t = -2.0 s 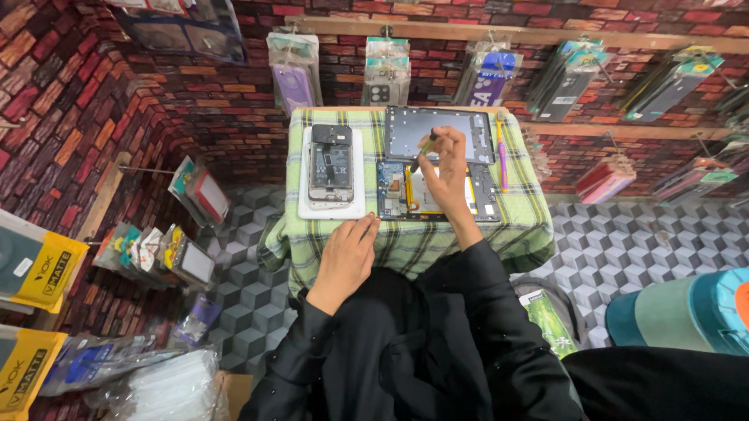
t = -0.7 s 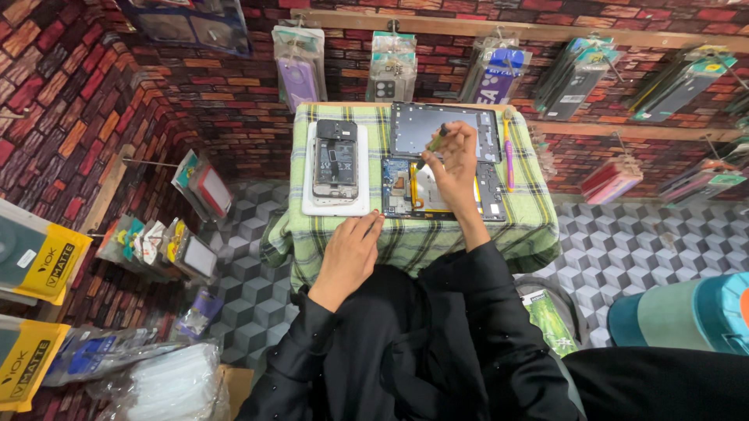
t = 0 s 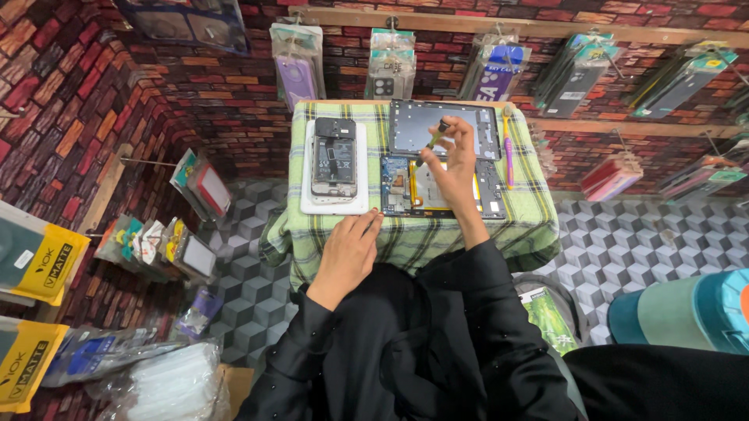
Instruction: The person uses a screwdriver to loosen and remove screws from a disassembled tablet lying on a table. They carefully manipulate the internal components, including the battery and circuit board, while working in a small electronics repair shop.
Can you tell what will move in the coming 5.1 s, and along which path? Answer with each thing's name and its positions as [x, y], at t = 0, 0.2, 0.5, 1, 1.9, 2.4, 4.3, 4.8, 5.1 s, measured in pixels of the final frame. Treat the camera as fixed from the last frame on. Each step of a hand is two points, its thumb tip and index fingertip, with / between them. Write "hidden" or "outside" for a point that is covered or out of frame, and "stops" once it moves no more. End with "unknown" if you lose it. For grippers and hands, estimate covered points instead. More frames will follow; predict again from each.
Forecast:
black and yellow-green precision screwdriver: [428, 146] [428, 147] [427, 145] [431, 145] [450, 137] [447, 137] [419, 152] [425, 148] [435, 140]
right hand: [423, 151]/[446, 119] [426, 150]/[445, 118] [420, 151]/[444, 116] [426, 149]/[450, 115] [446, 136]/[476, 122] [439, 139]/[469, 117] [415, 148]/[443, 128] [425, 146]/[451, 126] [432, 142]/[440, 130]

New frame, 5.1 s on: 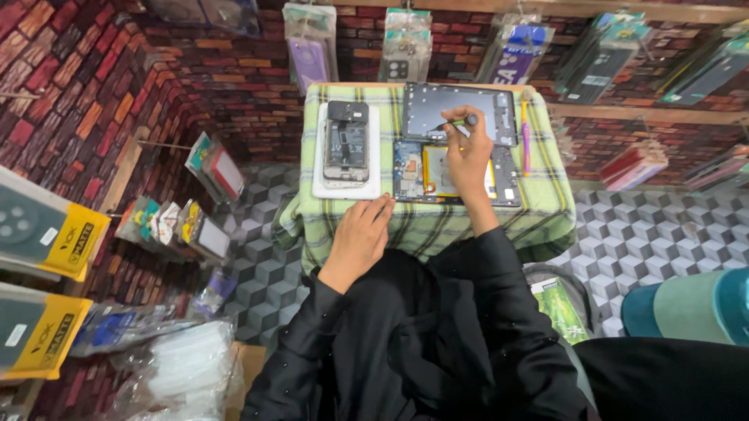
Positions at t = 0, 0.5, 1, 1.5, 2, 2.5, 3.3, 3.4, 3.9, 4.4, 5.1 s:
black and yellow-green precision screwdriver: [452, 124] [451, 127] [470, 122] [473, 124] [479, 122] [438, 127] [438, 124] [438, 124] [436, 126] stops
right hand: [448, 125]/[457, 113] [446, 132]/[455, 116] [451, 121]/[452, 123] [459, 124]/[473, 114] [461, 124]/[485, 111] [427, 139]/[430, 127] [432, 135]/[463, 94] [431, 137]/[463, 94] [426, 139]/[455, 101] [422, 140]/[453, 100] [417, 136]/[446, 90]

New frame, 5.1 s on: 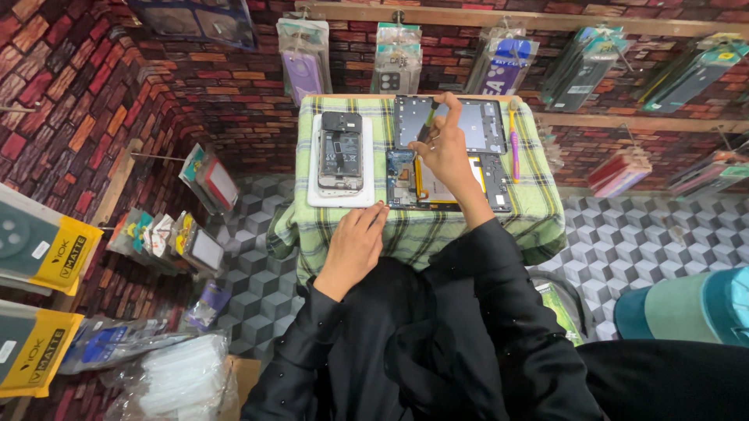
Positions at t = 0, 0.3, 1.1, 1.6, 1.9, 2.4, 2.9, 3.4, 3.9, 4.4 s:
black and yellow-green precision screwdriver: [425, 132] [428, 132] [428, 135] [431, 133] [430, 131] [433, 131] [423, 134] [426, 138] [433, 137] [448, 138]
right hand: [411, 144]/[438, 100] [418, 134]/[445, 100] [423, 134]/[444, 103] [427, 134]/[450, 102] [429, 136]/[450, 100] [429, 134]/[457, 100] [428, 134]/[446, 110] [427, 131]/[440, 112] [439, 137]/[454, 112] [449, 129]/[467, 112]

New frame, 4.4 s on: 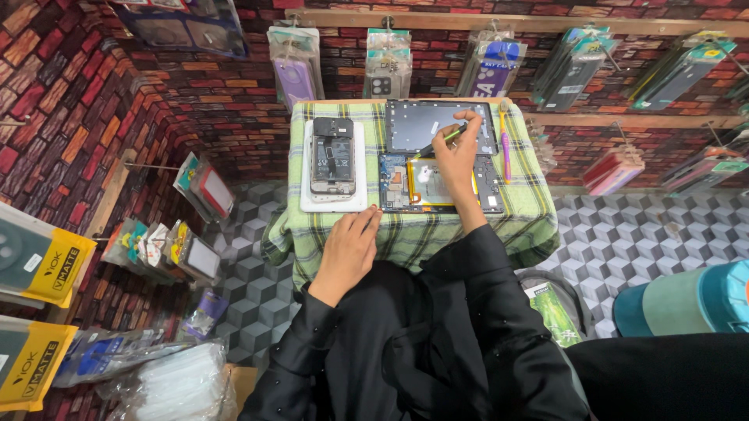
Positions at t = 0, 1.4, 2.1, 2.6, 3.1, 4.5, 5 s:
black and yellow-green precision screwdriver: [439, 143] [445, 130] [441, 130] [431, 131] [448, 131] [431, 136] [445, 127]
left hand: [372, 241]/[378, 210] [373, 241]/[379, 211] [373, 241]/[379, 210] [374, 239]/[379, 209] [229, 245]/[276, 176] [382, 254]/[391, 215] [381, 254]/[391, 214]
right hand: [440, 133]/[457, 117] [446, 129]/[475, 102] [442, 130]/[469, 99] [433, 131]/[454, 96] [451, 122]/[458, 123] [427, 138]/[438, 124] [437, 130]/[439, 124]

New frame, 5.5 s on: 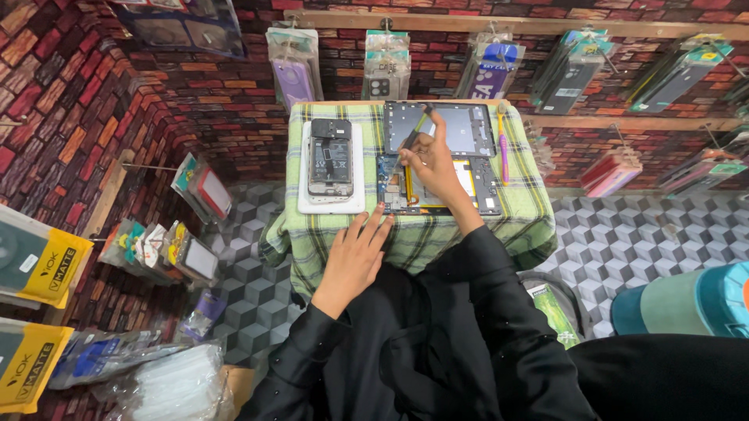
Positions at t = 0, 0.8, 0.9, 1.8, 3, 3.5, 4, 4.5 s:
black and yellow-green precision screwdriver: [412, 138] [398, 131] stops
right hand: [406, 152]/[426, 111] [388, 139]/[416, 94] [392, 138]/[419, 93] [389, 140]/[414, 95] [398, 141]/[413, 109] [397, 137]/[415, 107] [401, 136]/[419, 106] [401, 135]/[422, 104]

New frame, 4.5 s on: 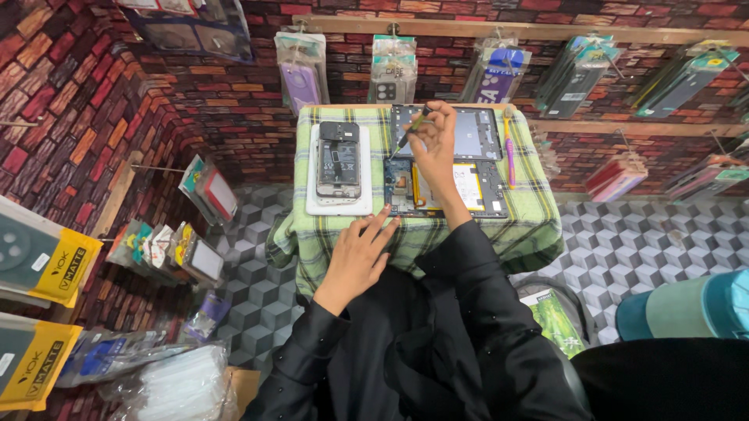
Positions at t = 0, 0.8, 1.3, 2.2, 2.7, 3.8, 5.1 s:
black and yellow-green precision screwdriver: [407, 134] [407, 134] [425, 128] [428, 127] [416, 128] [406, 144] [402, 143]
right hand: [407, 137]/[428, 106] [406, 140]/[426, 107] [423, 131]/[450, 101] [423, 127]/[427, 122] [411, 131]/[411, 126] [400, 156]/[411, 110] [392, 151]/[404, 121]

